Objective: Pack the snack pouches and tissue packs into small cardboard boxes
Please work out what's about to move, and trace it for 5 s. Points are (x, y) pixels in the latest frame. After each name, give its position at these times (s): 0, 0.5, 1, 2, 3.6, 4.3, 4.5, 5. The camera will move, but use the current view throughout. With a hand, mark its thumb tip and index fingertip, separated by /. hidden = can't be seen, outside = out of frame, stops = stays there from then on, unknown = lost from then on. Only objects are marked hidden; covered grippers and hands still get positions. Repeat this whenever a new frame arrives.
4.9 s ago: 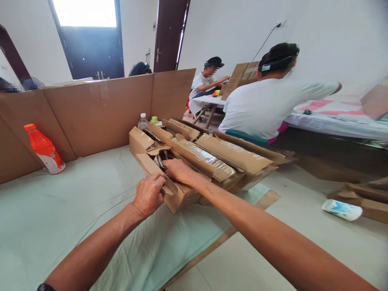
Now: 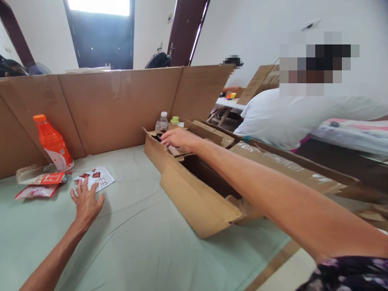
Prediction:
white pouch with red squares: hidden hidden hidden (80, 173) (82, 189) stops
red snack pouch: hidden hidden hidden hidden (159, 132) (63, 187) stops
small cardboard box: (164, 150) (161, 151) (152, 153) stops
left hand: (99, 196)/(99, 186) (99, 194)/(101, 190) (100, 195)/(102, 191) (109, 202)/(110, 206) (115, 201)/(113, 198) (114, 199)/(111, 198) (107, 196)/(108, 200) (106, 193)/(107, 196)
right hand: (158, 141)/(159, 140) (163, 147)/(164, 142) unknown

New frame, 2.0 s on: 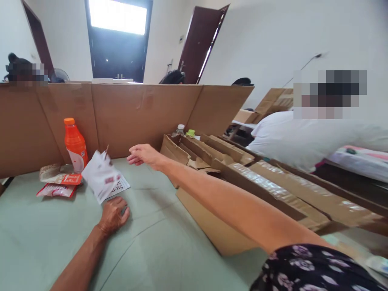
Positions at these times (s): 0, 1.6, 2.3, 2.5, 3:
white pouch with red squares: (100, 174) (101, 190) stops
red snack pouch: hidden (182, 142) (83, 186) stops
left hand: (125, 206)/(126, 211) (129, 206)/(127, 203) (128, 204)/(125, 202) (123, 200)/(123, 203) (123, 197)/(123, 200)
right hand: (134, 151)/(131, 152) (191, 138)/(191, 141) (176, 142)/(174, 142) (238, 142)/(235, 143) (206, 145)/(207, 142)

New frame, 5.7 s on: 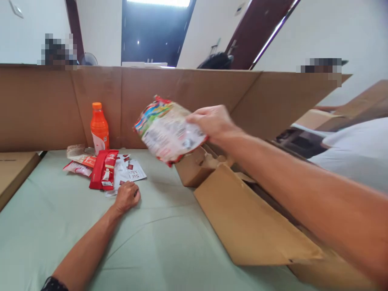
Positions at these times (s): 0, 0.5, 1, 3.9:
multicoloured snack bag: (170, 131) (129, 145) stops
small cardboard box: hidden hidden (350, 223) (314, 220)
left hand: (142, 191)/(140, 186) (141, 190)/(138, 186) (138, 182)/(137, 185) (143, 195)/(142, 189)
right hand: (185, 119)/(182, 121) (183, 134)/(181, 138) (385, 201)/(372, 203) (203, 155)/(201, 159)

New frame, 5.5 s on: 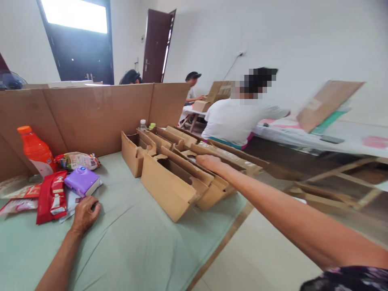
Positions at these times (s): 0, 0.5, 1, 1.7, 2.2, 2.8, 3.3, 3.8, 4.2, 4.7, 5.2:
purple tissue pack: hidden hidden (139, 165) (43, 178) stops
white pouch with red squares: hidden hidden hidden hidden hidden (223, 151) (217, 152) (218, 152) (219, 153) (179, 161) (119, 173)
small cardboard box: (233, 162) (233, 162) (233, 162) (233, 162) (233, 162) (229, 160) (220, 161) stops
left hand: (99, 202)/(99, 205) (105, 209)/(103, 203) (107, 210)/(105, 204) (105, 207)/(103, 203) (97, 200)/(98, 203) (97, 199)/(97, 199) (97, 198)/(96, 199) (97, 198)/(97, 199) (97, 199)/(97, 200) (100, 200)/(98, 204) (104, 208)/(102, 202)

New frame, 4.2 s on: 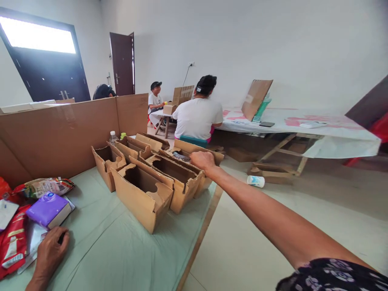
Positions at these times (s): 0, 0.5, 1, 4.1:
white pouch with red squares: (181, 157) (144, 172) (85, 197) (31, 216)
left hand: (67, 232)/(68, 233) (72, 232)/(70, 237) (79, 239)/(77, 233) (78, 238)/(76, 232)

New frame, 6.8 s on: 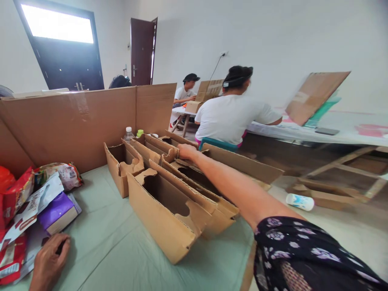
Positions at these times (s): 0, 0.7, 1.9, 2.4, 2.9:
red and yellow snack pouch: hidden hidden (172, 129) (106, 194) outside
left hand: (69, 240)/(69, 240) (68, 240)/(70, 242) (67, 242)/(71, 244) (82, 243)/(80, 236) outside

